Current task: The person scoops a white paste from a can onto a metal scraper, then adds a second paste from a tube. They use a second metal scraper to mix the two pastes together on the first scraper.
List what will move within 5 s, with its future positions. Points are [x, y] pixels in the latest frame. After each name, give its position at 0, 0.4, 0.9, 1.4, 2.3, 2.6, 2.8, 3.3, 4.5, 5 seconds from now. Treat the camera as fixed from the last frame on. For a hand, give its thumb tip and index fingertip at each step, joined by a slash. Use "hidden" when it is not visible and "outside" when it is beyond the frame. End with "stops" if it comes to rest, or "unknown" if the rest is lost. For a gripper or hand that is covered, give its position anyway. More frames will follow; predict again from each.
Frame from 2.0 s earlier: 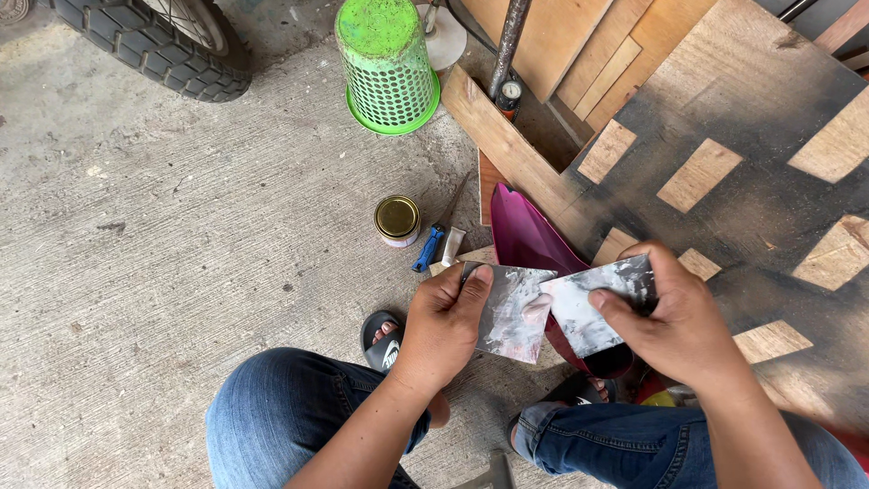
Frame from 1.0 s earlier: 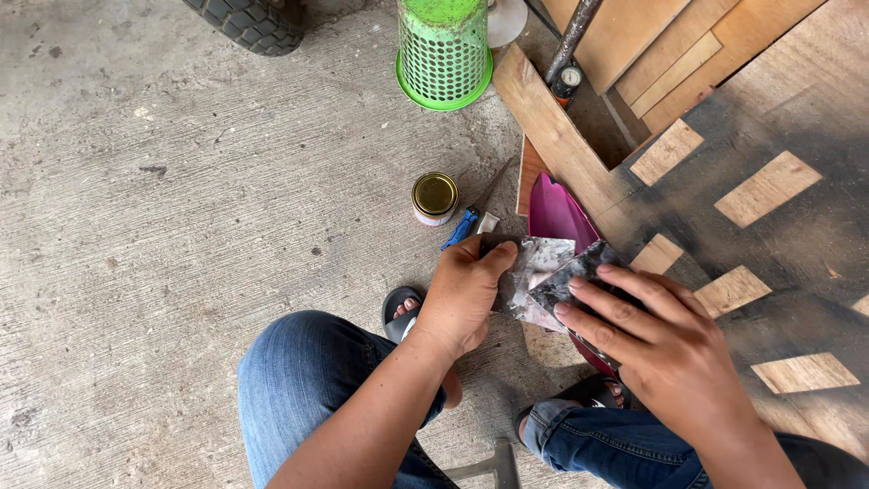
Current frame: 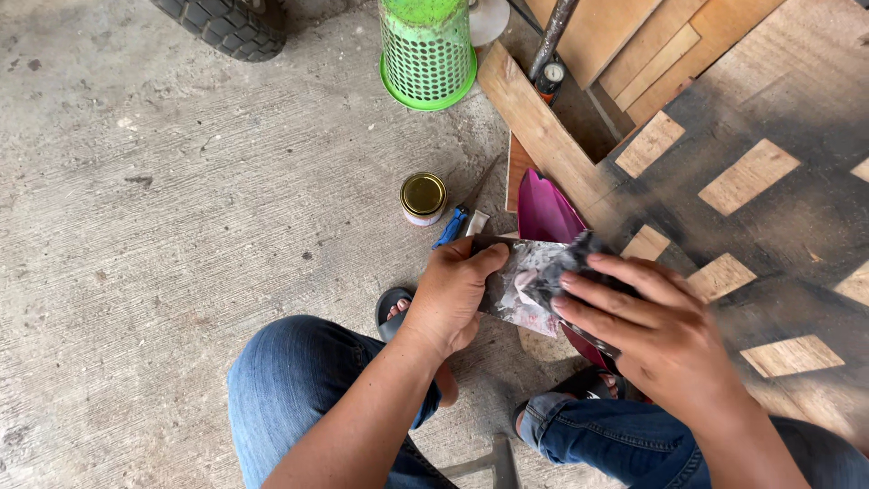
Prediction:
wide metal scraper with pink paste: [521, 283] [523, 286] [519, 278] [526, 289] [526, 287] [522, 286] [519, 281] [526, 280] [542, 273] [544, 298]
narrower metal scraper with black and white stains: [577, 281] [580, 281] [589, 277] [579, 278] [581, 280] [580, 278] [584, 277] [583, 275] [625, 278] [598, 283]
left hand: [510, 250]/[514, 249] [514, 253]/[519, 255] [510, 246]/[513, 244] [520, 256]/[525, 257] [519, 255]/[525, 254] [517, 255]/[523, 254] [510, 251]/[518, 246] [518, 248]/[525, 250] [533, 255]/[536, 274] [537, 262]/[515, 299]
right hand: [619, 305]/[558, 306] [616, 303]/[556, 302] [606, 312]/[568, 310] [602, 302]/[561, 306] [610, 304]/[558, 304] [602, 307]/[562, 308] [603, 311]/[566, 309] [609, 305]/[565, 304] [631, 274]/[649, 264] [602, 285]/[611, 276]

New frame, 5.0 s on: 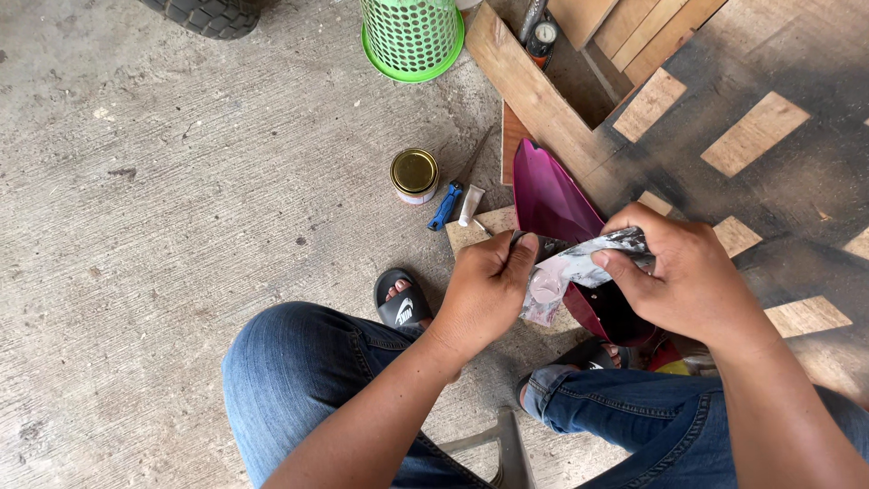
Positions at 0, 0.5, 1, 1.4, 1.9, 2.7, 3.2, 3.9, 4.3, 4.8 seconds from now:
wide metal scraper with pink paste: [540, 276] [538, 301] [536, 269] [521, 243] [531, 225] [522, 247] [558, 284] [545, 269] [527, 255] [515, 250]
narrower metal scraper with black and white stains: [597, 257] [578, 279] [568, 291] [659, 260] [611, 253] [646, 251] [656, 256] [646, 265] [597, 271] [579, 251]
left hand: [532, 238]/[510, 278] [539, 252]/[514, 283] [526, 230]/[504, 265] [486, 209]/[475, 248] [486, 192]/[499, 203] [479, 200]/[491, 212] [526, 227]/[537, 237] [519, 225]/[493, 264] [509, 221]/[531, 223] [493, 212]/[481, 236]
right hand: [601, 258]/[611, 249] [583, 281]/[578, 270] [574, 295]/[576, 285] [663, 274]/[663, 242] [612, 296]/[571, 289] [657, 252]/[673, 217] [669, 239]/[676, 211] [653, 259]/[672, 241] [615, 286]/[604, 257] [633, 287]/[558, 279]

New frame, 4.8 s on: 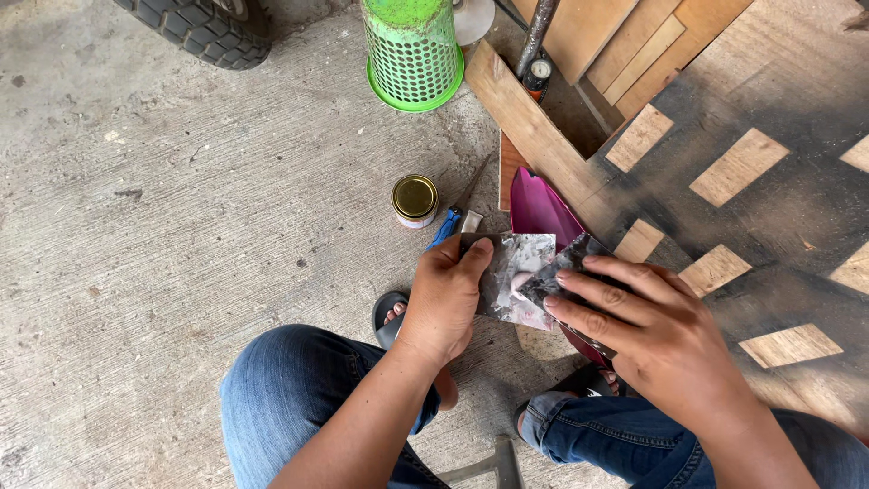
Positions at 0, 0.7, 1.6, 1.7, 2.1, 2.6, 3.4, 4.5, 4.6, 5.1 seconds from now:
wide metal scraper with pink paste: [511, 277] [514, 280] [522, 293] stops
narrower metal scraper with black and white stains: [572, 278] [592, 278] [577, 279] [583, 288] [576, 287] [578, 283] [575, 285] [575, 282] [588, 278] [573, 293]
left hand: [490, 240]/[478, 263] [493, 241]/[484, 258] [510, 252]/[519, 261] [507, 252]/[499, 268] [506, 251]/[511, 253] stops
right hand: [623, 314]/[552, 306] [624, 310]/[571, 315] [624, 305]/[557, 299] [635, 321]/[559, 312] [605, 319]/[548, 320] [624, 305]/[560, 305] [619, 312]/[555, 312] [612, 308]/[553, 309] [627, 300]/[572, 308] [602, 319]/[551, 319]

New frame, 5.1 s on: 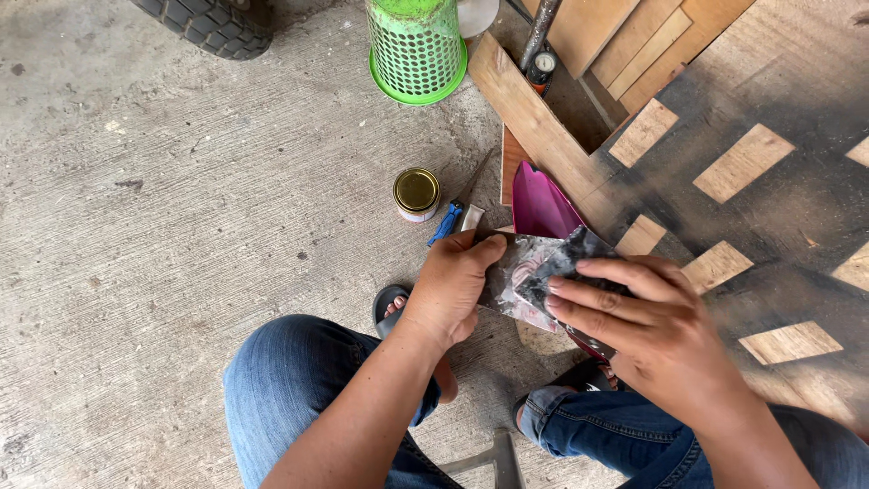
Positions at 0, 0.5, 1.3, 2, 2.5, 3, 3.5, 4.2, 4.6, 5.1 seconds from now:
wide metal scraper with pink paste: [517, 277] [518, 278] [524, 257] [537, 289] [522, 260] [522, 245] [521, 262] [533, 282] [516, 276] [506, 263]
narrower metal scraper with black and white stains: [572, 278] [573, 275] [619, 273] [582, 285] [574, 319] [589, 272] [597, 258] [647, 278] [591, 293] [561, 274]
left hand: [507, 242]/[511, 246] [508, 239]/[507, 253] [507, 237]/[507, 263] [534, 265]/[514, 293] [507, 228]/[494, 259] [489, 217]/[495, 224] [487, 223]/[492, 230] [515, 243]/[488, 277] [502, 242]/[479, 273] [487, 225]/[477, 249]
right hand: [601, 305]/[550, 304] [611, 305]/[551, 299] [626, 270]/[637, 261] [582, 288]/[592, 279] [577, 319]/[582, 316] [604, 327]/[563, 307] [581, 288]/[582, 281] [648, 271]/[675, 247] [595, 292]/[616, 265] [581, 316]/[537, 297]

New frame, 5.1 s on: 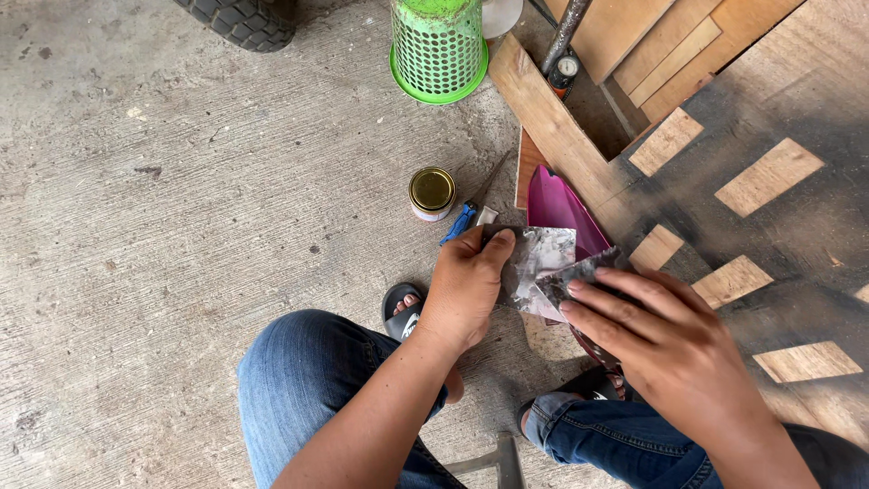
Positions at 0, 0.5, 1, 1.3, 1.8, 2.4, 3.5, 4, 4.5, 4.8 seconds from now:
narrower metal scraper with black and white stains: [589, 285] [595, 284] [593, 286] [595, 286] [594, 286] [600, 288] [603, 275] [585, 268] stops
left hand: [511, 231]/[502, 255] [519, 238]/[524, 249] [514, 238]/[516, 243] [519, 243]/[519, 253] [512, 237]/[514, 243] [510, 237]/[502, 257] [492, 230]/[493, 251] [500, 238]/[495, 257] [494, 228]/[503, 228] [493, 232]/[503, 233]
right hand: [607, 329]/[563, 307] [607, 317]/[579, 310] [606, 323]/[572, 319] [601, 321]/[577, 316] [597, 327]/[572, 319] [626, 311]/[578, 314] [622, 320]/[580, 308] [595, 313]/[564, 306] [601, 325]/[557, 317] [598, 328]/[568, 313]

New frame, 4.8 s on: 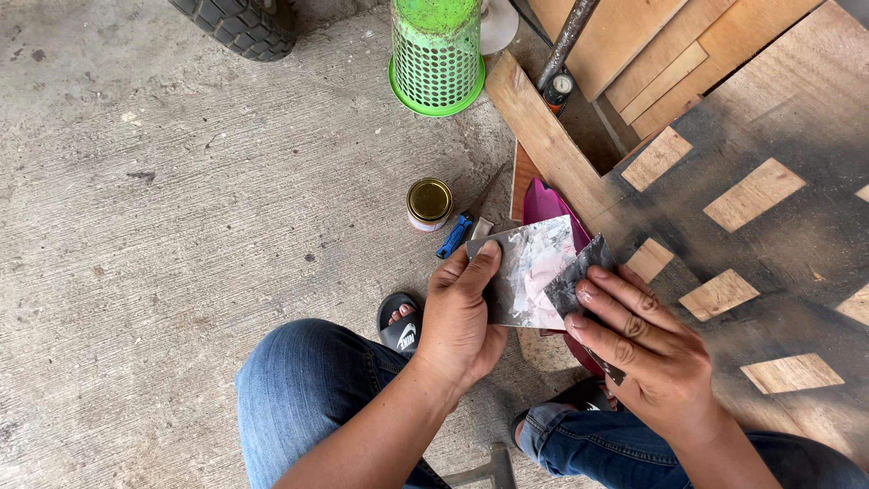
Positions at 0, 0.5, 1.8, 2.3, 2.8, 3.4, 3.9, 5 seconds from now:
wide metal scraper with pink paste: [525, 274] [516, 271] [537, 273] [574, 332] [567, 321] [430, 199] [421, 214] [574, 235]
narrower metal scraper with black and white stains: [585, 285] [622, 276] [597, 282] [694, 306] [648, 305] [590, 272] [475, 294] hidden
left hand: [496, 243]/[506, 245] [483, 240]/[490, 245] [502, 241]/[508, 251] [555, 289]/[559, 295] [553, 281]/[556, 282] [373, 189]/[390, 184] [378, 202]/[382, 206] [552, 220]/[561, 231]
right hand: [598, 338]/[570, 323] [629, 301]/[626, 267] [621, 316]/[610, 284] [726, 258]/[713, 261] [667, 264]/[677, 239] [610, 274]/[608, 270] [486, 306]/[487, 300] [607, 302]/[622, 319]

